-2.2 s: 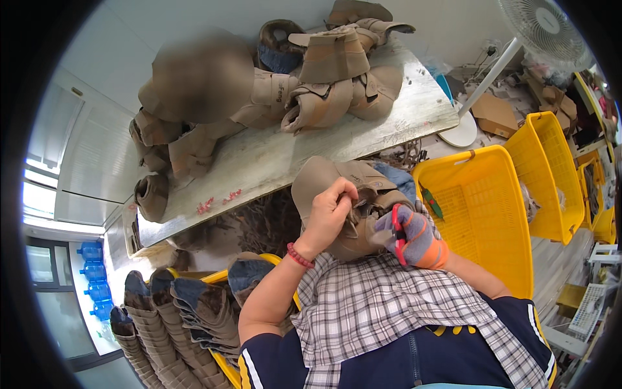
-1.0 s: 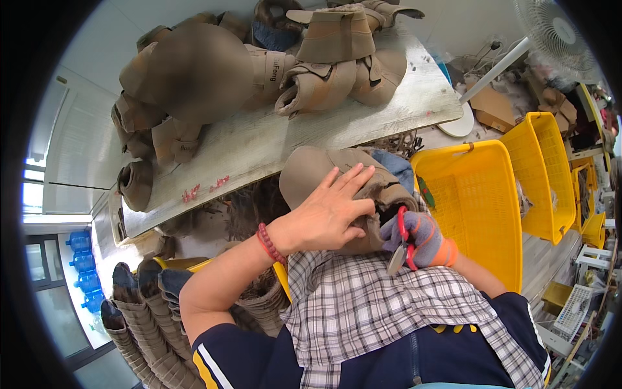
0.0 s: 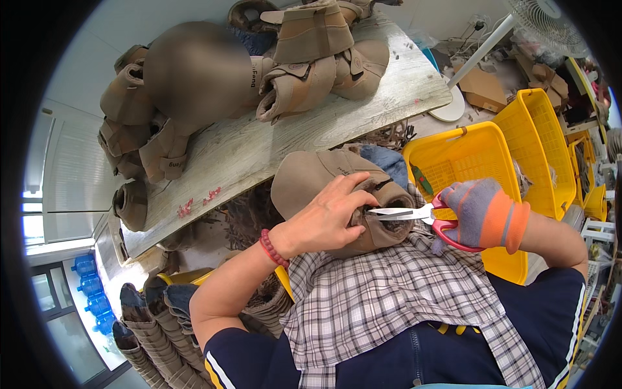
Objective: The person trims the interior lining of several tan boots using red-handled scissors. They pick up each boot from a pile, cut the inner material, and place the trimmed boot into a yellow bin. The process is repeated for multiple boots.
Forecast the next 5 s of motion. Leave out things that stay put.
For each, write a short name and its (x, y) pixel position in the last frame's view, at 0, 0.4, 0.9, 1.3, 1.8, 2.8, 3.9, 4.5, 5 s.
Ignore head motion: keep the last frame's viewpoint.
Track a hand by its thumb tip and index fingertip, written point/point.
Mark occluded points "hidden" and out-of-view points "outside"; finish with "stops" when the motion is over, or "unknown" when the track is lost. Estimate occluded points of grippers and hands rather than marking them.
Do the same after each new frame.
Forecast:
red-handled scissors: (426, 213) (423, 208) (426, 205) (432, 208) (388, 212) (355, 241) (332, 256) (323, 259) (342, 222)
tan fur-lined boot upper: (340, 197) (342, 198) (343, 198) (343, 199) (328, 223) (289, 243) (292, 267) (290, 267) (289, 262)
left hand: (359, 228)/(374, 203) (361, 230)/(376, 203) (361, 229)/(378, 198) (361, 243)/(375, 195) (308, 253)/(294, 219) (276, 268)/(280, 246) (266, 297)/(263, 281) (265, 292)/(267, 282) (261, 287)/(261, 274)
right hand: (438, 232)/(447, 206) (437, 223)/(440, 200) (440, 226)/(446, 191) (445, 232)/(455, 202) (387, 239)/(391, 209) (369, 255)/(376, 234) (359, 270)/(365, 241) (346, 269)/(356, 249) (358, 253)/(362, 214)

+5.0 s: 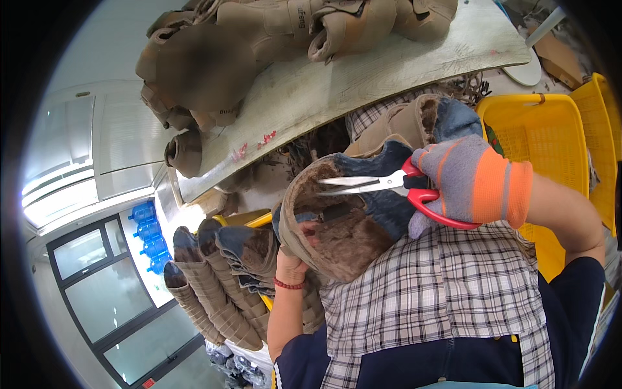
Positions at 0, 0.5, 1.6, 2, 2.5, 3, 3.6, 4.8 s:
red-handled scissors: (398, 181) (352, 162) (352, 133) outside (459, 136) (477, 150) (485, 141) (342, 79)
tan fur-lined boot upper: (342, 214) (322, 188) (318, 186) (334, 67) (458, 148) (460, 157) (449, 162) hidden
stack of nested tan boot uppers: (420, 124) (420, 124) (420, 124) (420, 124) (404, 154) (415, 160) (410, 167) (458, 198)
tan fur-lined boot upper: (352, 29) (352, 29) (352, 29) (352, 29) (352, 29) (352, 29) (279, 92) (318, 145)
left hand: (309, 237)/(310, 223) (288, 224)/(294, 200) (266, 226)/(270, 201) (242, 126)/(255, 84) (340, 160)/(358, 151) (323, 122)/(310, 114) (220, 136)/(227, 121) (264, 189)/(275, 165)
right hand: (410, 222)/(423, 174) (373, 178)/(378, 149) (362, 168)/(368, 123) (385, 85)/(398, 30) (434, 164)/(430, 134) (472, 163)/(455, 158) (476, 169)/(481, 141) (361, 146)/(357, 141)

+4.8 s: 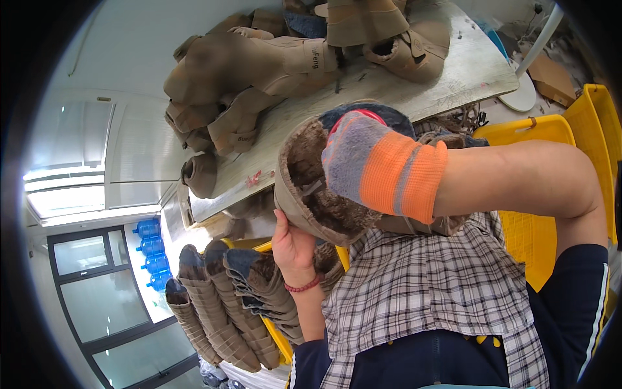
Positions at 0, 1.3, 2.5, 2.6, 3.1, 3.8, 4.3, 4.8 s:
red-handled scissors: (348, 119) (378, 94) (495, 176) (507, 174) (509, 181) (403, 136) (380, 148) (416, 99)
stack of nested tan boot uppers: (428, 222) (428, 222) (420, 192) (422, 191) (418, 192) (438, 210) stops
tan fur-lined boot upper: (326, 175) (342, 150) (473, 188) (473, 189) (472, 189) hidden hidden hidden
tan fur-lined boot upper: (194, 78) (194, 78) (194, 78) (194, 78) (165, 85) (368, 149) (365, 150) (367, 143)
left hand: (275, 211)/(286, 190) (276, 185)/(293, 161) (285, 166)/(292, 168) (230, 142)/(228, 141) (138, 96)/(133, 100) (293, 175)/(309, 160) (300, 175)/(315, 161) (300, 168)/(315, 150)
right hand: (362, 177)/(359, 172) (372, 140)/(387, 105) (489, 184)/(474, 178) (503, 178)/(487, 174) (499, 191)/(493, 180) (428, 141)/(430, 118) (408, 141)/(406, 133) (416, 147)/(428, 111)

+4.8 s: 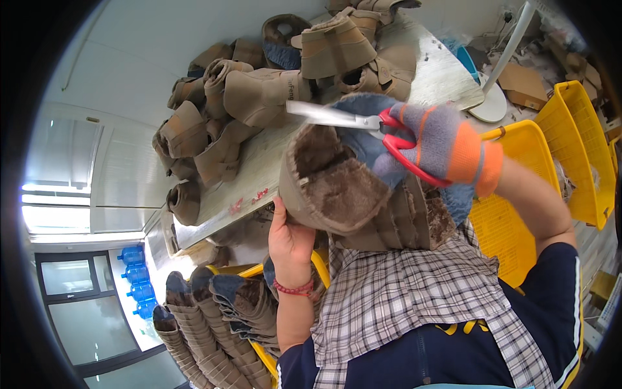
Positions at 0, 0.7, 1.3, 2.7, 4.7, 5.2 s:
red-handled scissors: (377, 124) (456, 183) (459, 196) (350, 171) (478, 116) (475, 192)
tan fur-lined boot upper: (340, 167) (460, 193) (456, 194) hidden hidden hidden
tan fur-lined boot upper: (183, 130) (183, 130) (183, 130) (332, 177) (466, 119) (475, 202)
left hand: (280, 193)/(293, 176) (406, 201)/(397, 171) (204, 160)/(200, 164) (277, 216)/(283, 195) (390, 161)/(393, 132) (419, 221)/(433, 185)
right hand: (378, 166)/(389, 133) (434, 212)/(428, 185) (452, 214)/(443, 199) (374, 174)/(379, 162) (437, 163)/(445, 116) (453, 227)/(442, 196)

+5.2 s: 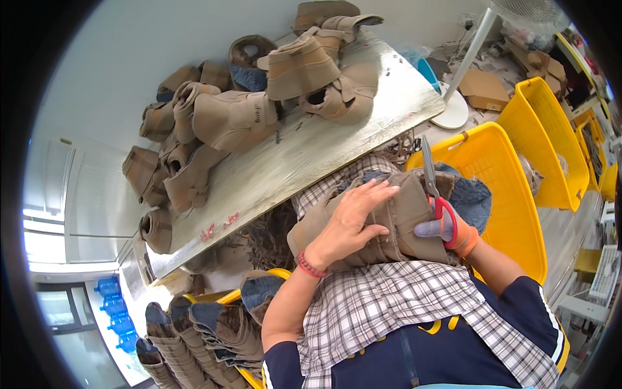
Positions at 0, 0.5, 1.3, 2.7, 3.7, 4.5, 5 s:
red-handled scissors: (435, 197) (450, 208) (439, 181) (320, 218) (297, 188) (307, 178) (476, 141)
stack of nested tan boot uppers: (379, 224) (367, 226) (407, 227) stops
tan fur-lined boot upper: (192, 180) (192, 180) (255, 230) (301, 227) (304, 223) (305, 222) (419, 143)
left hand: (385, 230)/(394, 195) (196, 183)/(182, 179) (221, 272)/(225, 253) (251, 258)/(260, 229) (250, 253)/(255, 225) (246, 253)/(257, 226) (365, 192)/(362, 155)
right hand: (418, 232)/(405, 206) (446, 229)/(433, 211) (429, 208)/(435, 172) (332, 215)/(343, 198) (324, 173)/(317, 169) (328, 169)/(321, 159) (423, 181)/(425, 136)

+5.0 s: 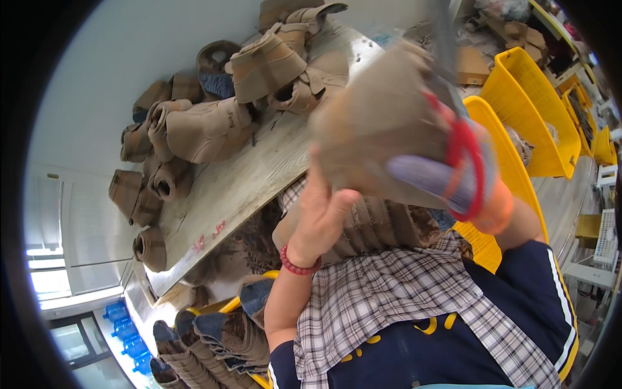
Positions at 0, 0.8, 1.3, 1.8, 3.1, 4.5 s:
red-handled scissors: (455, 122) (434, 199) (459, 190) (405, 159) (289, 175) (465, 180)
stack of nested tan boot uppers: (374, 226) (367, 217) (368, 217) (366, 223) (366, 223) (350, 203)
tan fur-lined boot upper: (389, 131) (437, 198) (449, 203) hidden hidden hidden
tan fur-lined boot upper: (170, 178) (170, 178) (168, 182) (240, 220) hidden (449, 202)
left hand: (339, 189)/(333, 150) (354, 200)/(341, 175) (171, 200)/(165, 200) (203, 278)/(204, 257) unknown
right hand: (397, 173)/(395, 122) (420, 228)/(410, 217) (455, 218)/(449, 187) (420, 175)/(416, 148) (312, 156)/(303, 143) (447, 205)/(446, 181)

